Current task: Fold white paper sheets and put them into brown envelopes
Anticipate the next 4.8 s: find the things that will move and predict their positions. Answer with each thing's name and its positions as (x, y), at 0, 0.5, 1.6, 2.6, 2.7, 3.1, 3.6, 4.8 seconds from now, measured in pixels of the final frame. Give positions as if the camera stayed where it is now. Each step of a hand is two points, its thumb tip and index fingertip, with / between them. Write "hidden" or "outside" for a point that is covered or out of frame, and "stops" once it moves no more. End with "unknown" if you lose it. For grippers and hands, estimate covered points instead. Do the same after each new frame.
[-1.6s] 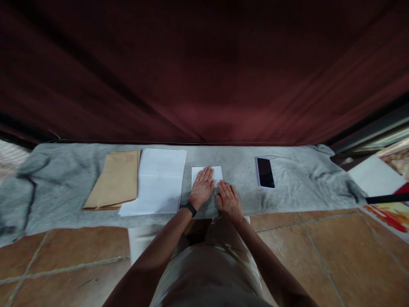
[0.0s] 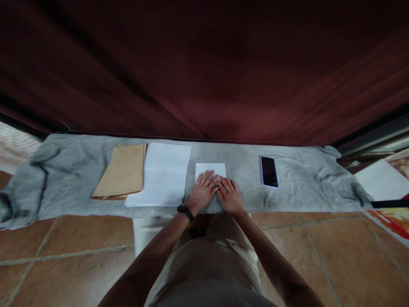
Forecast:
left hand: (216, 188)/(218, 177) (217, 195)/(218, 183) (202, 181)/(198, 172) (210, 185)/(207, 176) (208, 185)/(206, 175) (205, 186)/(206, 175) (203, 182)/(202, 171) (213, 199)/(208, 185)
right hand: (219, 192)/(217, 182) (223, 193)/(221, 183) (218, 188)/(217, 177) (225, 180)/(226, 182) (229, 179)/(230, 182) (230, 186)/(227, 178) (213, 194)/(210, 185) (223, 193)/(222, 183)

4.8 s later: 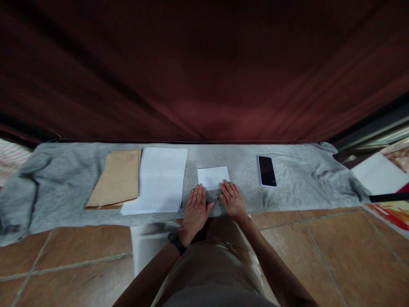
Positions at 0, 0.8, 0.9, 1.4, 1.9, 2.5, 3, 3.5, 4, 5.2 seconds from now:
brown envelope: (118, 177) (118, 177) (118, 177) (117, 179) (118, 178) (119, 177) (120, 177) (118, 177) (127, 172) (182, 185)
left hand: (212, 203)/(206, 188) (204, 189)/(200, 176) (188, 186)/(183, 173) (127, 191)/(99, 188) (126, 191)/(106, 189) (127, 191)/(105, 191) (123, 191)/(99, 191) (109, 191)/(100, 195) (136, 187)/(128, 192) unknown
right hand: (222, 196)/(220, 185) (221, 188)/(226, 177) (221, 188)/(226, 177) (221, 189)/(226, 178) (221, 189)/(225, 178) (221, 188)/(225, 178) (221, 188)/(225, 178) (221, 188)/(225, 178) (221, 188)/(224, 177) (201, 193)/(199, 188)

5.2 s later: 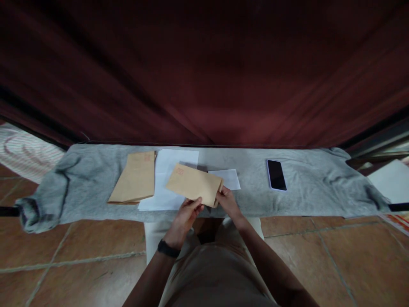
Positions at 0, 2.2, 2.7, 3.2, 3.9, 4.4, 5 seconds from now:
brown envelope: (194, 184) (219, 221) (217, 225) (205, 208) (194, 197) (191, 193) (186, 193)

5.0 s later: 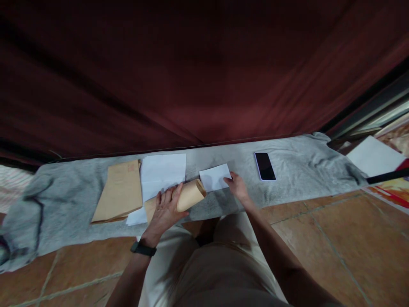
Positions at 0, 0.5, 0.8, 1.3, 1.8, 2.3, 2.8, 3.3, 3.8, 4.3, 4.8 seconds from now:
folded white paper: (215, 178) (218, 184) (217, 190) (216, 187) (211, 187) (210, 187) (214, 186) hidden hidden hidden hidden
brown envelope: (176, 200) (176, 199) (177, 199) (179, 199) (184, 197) (187, 197) (188, 195) (195, 180) (205, 171) stops
right hand: (224, 179)/(225, 178) (231, 183)/(228, 182) (232, 186)/(226, 185) (226, 185)/(223, 189) (213, 191)/(211, 199) (209, 195)/(207, 201) (213, 193)/(217, 187) (217, 188)/(219, 191) (218, 191)/(218, 191) (220, 191)/(222, 192) (216, 193)/(211, 184)

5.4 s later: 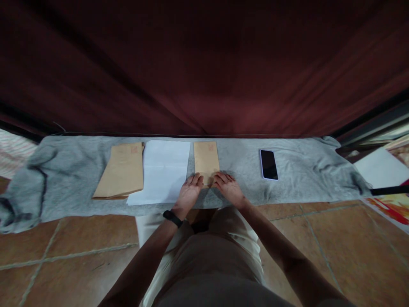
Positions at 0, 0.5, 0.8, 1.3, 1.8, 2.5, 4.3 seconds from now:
left hand: (199, 186)/(204, 179) (203, 188)/(204, 180) (207, 190)/(206, 178) (202, 183)/(205, 180) (210, 194)/(212, 184) (204, 195)/(205, 183) unknown
right hand: (216, 184)/(212, 179) (215, 186)/(213, 180) (216, 187)/(212, 180) (217, 181)/(214, 181) (215, 182)/(212, 179) (210, 195)/(211, 179) (212, 190)/(213, 176)

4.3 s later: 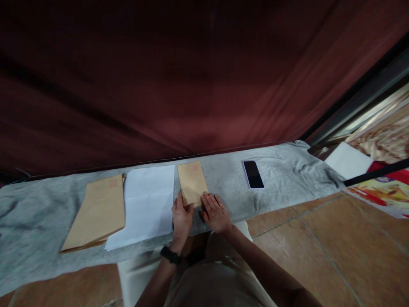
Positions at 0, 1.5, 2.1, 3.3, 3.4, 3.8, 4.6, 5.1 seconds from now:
right hand: (203, 212)/(201, 197) (198, 198)/(190, 192) (199, 181)/(194, 173) (204, 223)/(202, 209) (204, 222)/(201, 208) (208, 206)/(203, 206) (207, 220)/(202, 213) (207, 228)/(200, 216)

